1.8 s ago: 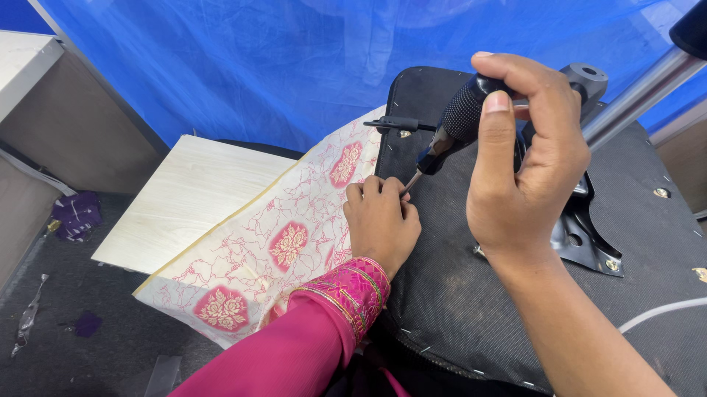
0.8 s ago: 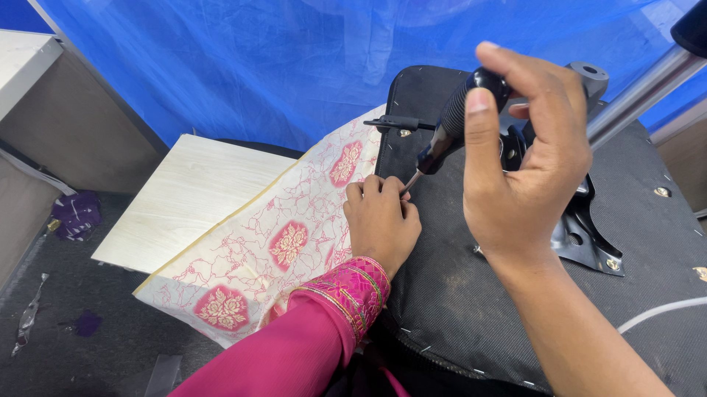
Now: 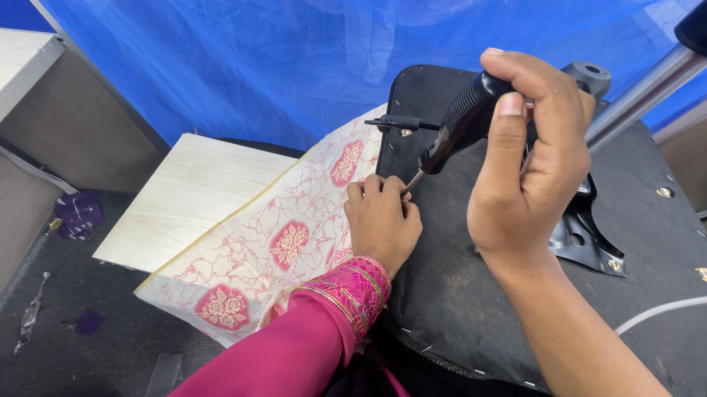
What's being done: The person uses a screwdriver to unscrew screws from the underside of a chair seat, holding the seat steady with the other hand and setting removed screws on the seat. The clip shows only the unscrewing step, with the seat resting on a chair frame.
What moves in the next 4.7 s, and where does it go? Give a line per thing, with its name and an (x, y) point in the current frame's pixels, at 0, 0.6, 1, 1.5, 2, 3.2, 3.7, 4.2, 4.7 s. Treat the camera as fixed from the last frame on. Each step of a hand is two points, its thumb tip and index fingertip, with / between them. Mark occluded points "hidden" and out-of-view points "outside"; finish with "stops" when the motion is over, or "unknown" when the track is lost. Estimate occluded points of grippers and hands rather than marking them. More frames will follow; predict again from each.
right hand: (504, 90)/(486, 74) (491, 100)/(492, 71) (468, 91)/(486, 84) (472, 95)/(487, 92) (494, 95)/(486, 73) (519, 108)/(516, 66) (491, 89)/(504, 56) (484, 102)/(496, 90) (467, 93)/(500, 89)

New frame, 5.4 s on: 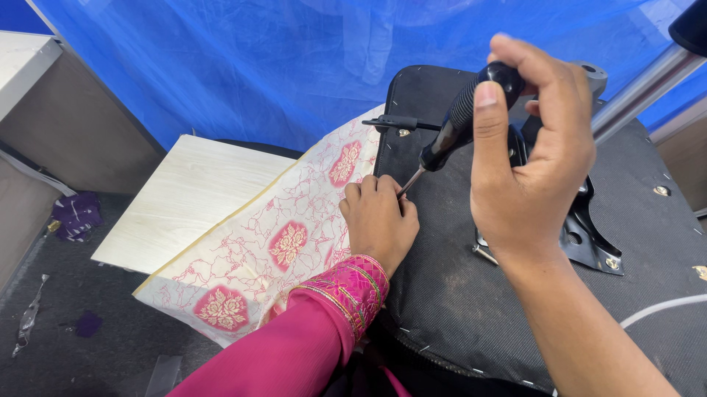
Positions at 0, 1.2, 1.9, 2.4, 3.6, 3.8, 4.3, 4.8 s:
black-handled screwdriver: (455, 127) (510, 152) (506, 155) (500, 154) (469, 117) (466, 121) (465, 124) (459, 128)
left hand: (404, 200)/(395, 195) (409, 195)/(388, 191) (417, 191)/(393, 197) (401, 202)/(385, 196) (402, 198)/(391, 192) stops
right hand: (486, 90)/(500, 61) (520, 107)/(565, 66) (511, 122)/(552, 80) (506, 115)/(544, 74) (476, 90)/(527, 40) (472, 94)/(523, 42) (470, 102)/(517, 52) (462, 108)/(504, 52)

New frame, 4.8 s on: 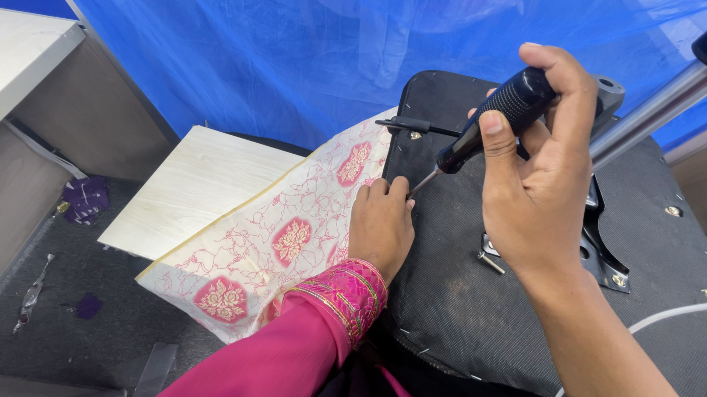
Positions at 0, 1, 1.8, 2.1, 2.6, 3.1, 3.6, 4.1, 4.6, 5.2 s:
black-handled screwdriver: (475, 135) (476, 120) (474, 123) (477, 119) (479, 119) (473, 122) (470, 127) (472, 128) (476, 127) (477, 122)
right hand: (480, 114)/(526, 60) (510, 73)/(523, 47) (509, 68)/(510, 46) (533, 64)/(531, 29) (526, 67)/(538, 32) (504, 68)/(518, 49) (506, 80)/(518, 67) (508, 68)/(514, 62) (521, 73)/(527, 57) (530, 73)/(526, 56)

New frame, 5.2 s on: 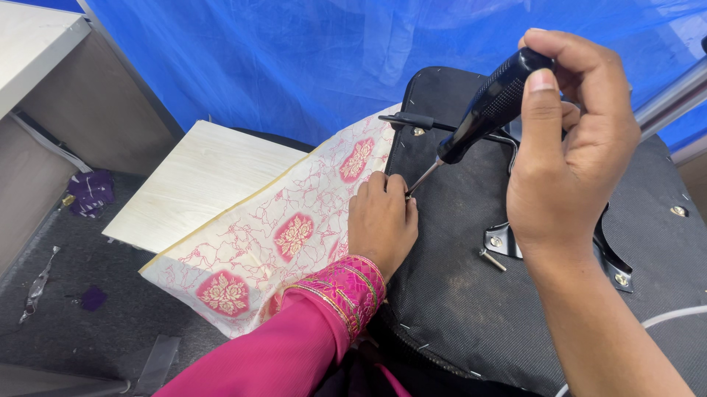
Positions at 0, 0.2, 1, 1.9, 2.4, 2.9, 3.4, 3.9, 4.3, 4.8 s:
right hand: (532, 68)/(528, 51) (509, 74)/(520, 63) (533, 76)/(524, 57) (498, 71)/(519, 55) (517, 73)/(518, 60) (523, 70)/(526, 44) (509, 77)/(528, 54) (515, 81)/(536, 43) (519, 77)/(544, 42) (529, 83)/(544, 41)

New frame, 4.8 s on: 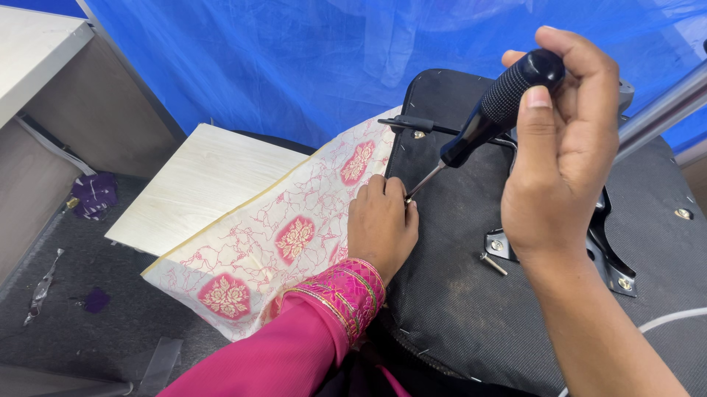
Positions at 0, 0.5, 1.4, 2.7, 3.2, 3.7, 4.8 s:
black-handled screwdriver: (483, 122) (478, 122) (474, 125) (468, 125) (477, 125) (478, 124) (474, 127)
right hand: (527, 88)/(543, 46) (527, 94)/(537, 36) (511, 84)/(526, 52) (509, 92)/(523, 59) (500, 91)/(543, 67) (505, 93)/(534, 57) (507, 88)/(533, 65)

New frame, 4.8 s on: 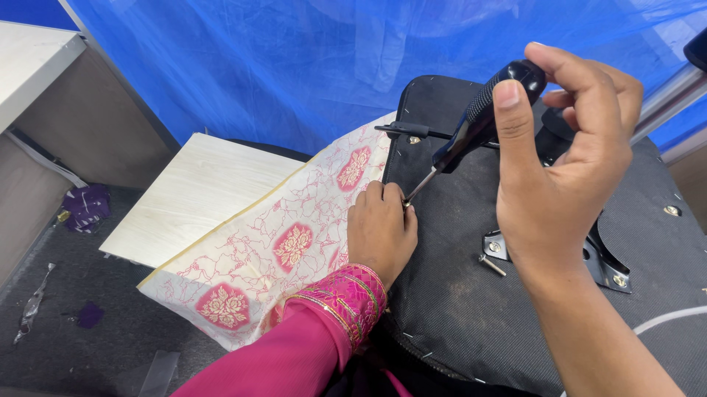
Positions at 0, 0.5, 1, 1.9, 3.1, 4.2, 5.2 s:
right hand: (502, 92)/(526, 69) (510, 83)/(521, 67) (511, 85)/(518, 67) (530, 92)/(527, 57) (491, 97)/(509, 78) (488, 102)/(505, 56) (498, 106)/(543, 34)

